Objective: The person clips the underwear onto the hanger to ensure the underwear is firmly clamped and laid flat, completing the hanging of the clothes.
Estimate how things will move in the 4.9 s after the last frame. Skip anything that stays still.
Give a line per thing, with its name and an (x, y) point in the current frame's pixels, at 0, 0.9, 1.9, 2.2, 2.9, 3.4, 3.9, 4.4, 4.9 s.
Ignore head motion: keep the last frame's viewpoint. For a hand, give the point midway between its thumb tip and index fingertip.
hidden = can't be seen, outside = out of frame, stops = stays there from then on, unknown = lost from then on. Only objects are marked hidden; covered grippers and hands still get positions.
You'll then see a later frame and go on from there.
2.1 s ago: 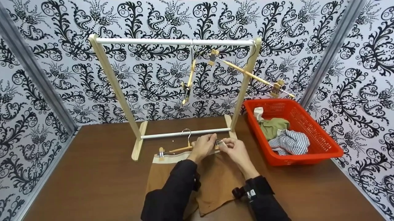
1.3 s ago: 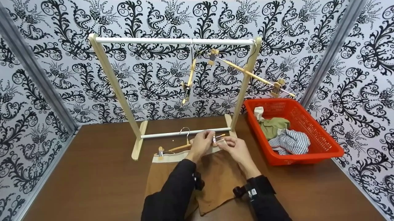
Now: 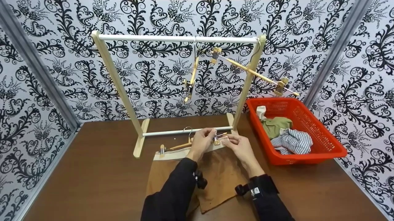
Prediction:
brown boxer briefs: (207, 172) (206, 173) (196, 177) (194, 178) (193, 178) (193, 178) (188, 174) (176, 167) (169, 154)
wooden clip hanger: (188, 144) (189, 144) (193, 146) (191, 147) (190, 147) (186, 148) (180, 141) (173, 128) (159, 103)
left hand: (217, 132) (218, 133) (193, 135) (183, 144) (182, 152) (180, 149) (175, 139) (170, 123) (159, 97)
right hand: (223, 141) (225, 140) (220, 144) (217, 143) (216, 144) (210, 150) (200, 149) (185, 144) (169, 119)

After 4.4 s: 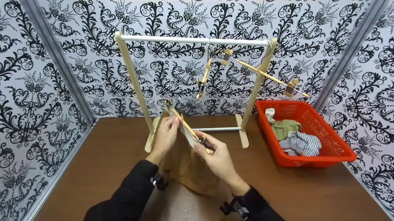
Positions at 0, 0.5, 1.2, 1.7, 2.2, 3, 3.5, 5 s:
brown boxer briefs: (187, 161) (181, 148) (166, 124) (157, 121) (148, 125) (146, 124) (147, 120) (158, 111)
wooden clip hanger: (184, 124) (173, 99) (157, 72) (148, 65) (139, 67) (139, 69) (145, 69) (147, 69)
left hand: (181, 120) (173, 94) (154, 74) (147, 67) (139, 72) (133, 79) (146, 71) (154, 86)
right hand: (196, 139) (182, 115) (165, 85) (152, 74) (142, 74) (141, 77) (149, 85) (190, 136)

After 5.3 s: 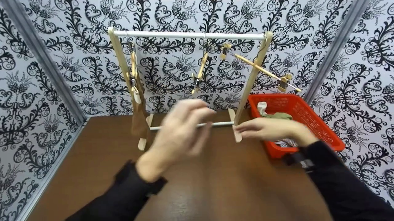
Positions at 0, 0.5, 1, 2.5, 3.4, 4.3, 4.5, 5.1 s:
striped boxer briefs: (287, 143) (287, 143) (291, 134) (250, 129) (221, 144) (209, 150) (203, 151) (193, 152)
left hand: (212, 119) (264, 135) (283, 140) (231, 134) (198, 146) (188, 149) (185, 141) (164, 131)
right hand: (237, 134) (290, 128) (295, 136) (263, 111) (243, 124) (232, 133) (226, 137) (228, 146)

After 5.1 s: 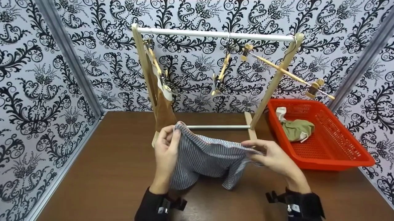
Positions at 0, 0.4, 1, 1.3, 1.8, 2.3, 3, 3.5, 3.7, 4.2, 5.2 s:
striped boxer briefs: (211, 157) (222, 157) (231, 166) (235, 165) (234, 158) (222, 175) (216, 175) (217, 176) (225, 179) stops
left hand: (180, 131) (180, 131) (184, 138) (201, 147) (188, 139) (182, 142) (182, 150) (196, 159) (200, 176) (197, 184) (221, 158)
right hand: (246, 152) (263, 142) (269, 136) (267, 135) (276, 139) (262, 145) (251, 149) (242, 156) (238, 172) (235, 181) (286, 128)

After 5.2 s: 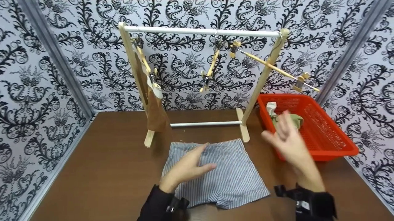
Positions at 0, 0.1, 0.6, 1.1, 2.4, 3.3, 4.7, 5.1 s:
wooden clip hanger: (271, 66) (271, 66) (271, 66) (273, 67) (271, 64) (257, 108) (221, 111) (217, 116)
left hand: (213, 154) (222, 148) (255, 101) (267, 79) (272, 64) (261, 107) (179, 101) (181, 108)
right hand: (275, 122) (293, 115) (319, 93) (310, 84) (291, 83) (274, 126) (253, 114) (248, 111)

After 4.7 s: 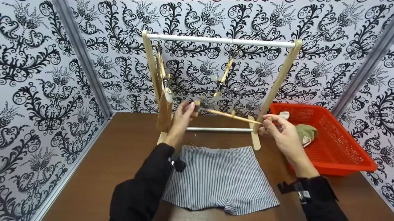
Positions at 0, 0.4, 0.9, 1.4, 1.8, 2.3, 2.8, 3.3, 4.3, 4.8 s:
wooden clip hanger: (233, 117) (228, 122) (221, 129) (220, 139) (221, 142) stops
left hand: (192, 105) (194, 112) (190, 122) (191, 134) (193, 138) (193, 139) (191, 141) (189, 146) (187, 149) (187, 149)
right hand: (264, 121) (259, 118) (251, 127) (246, 137) (246, 141) (245, 143) (245, 142) (245, 142) (196, 140) (193, 144)

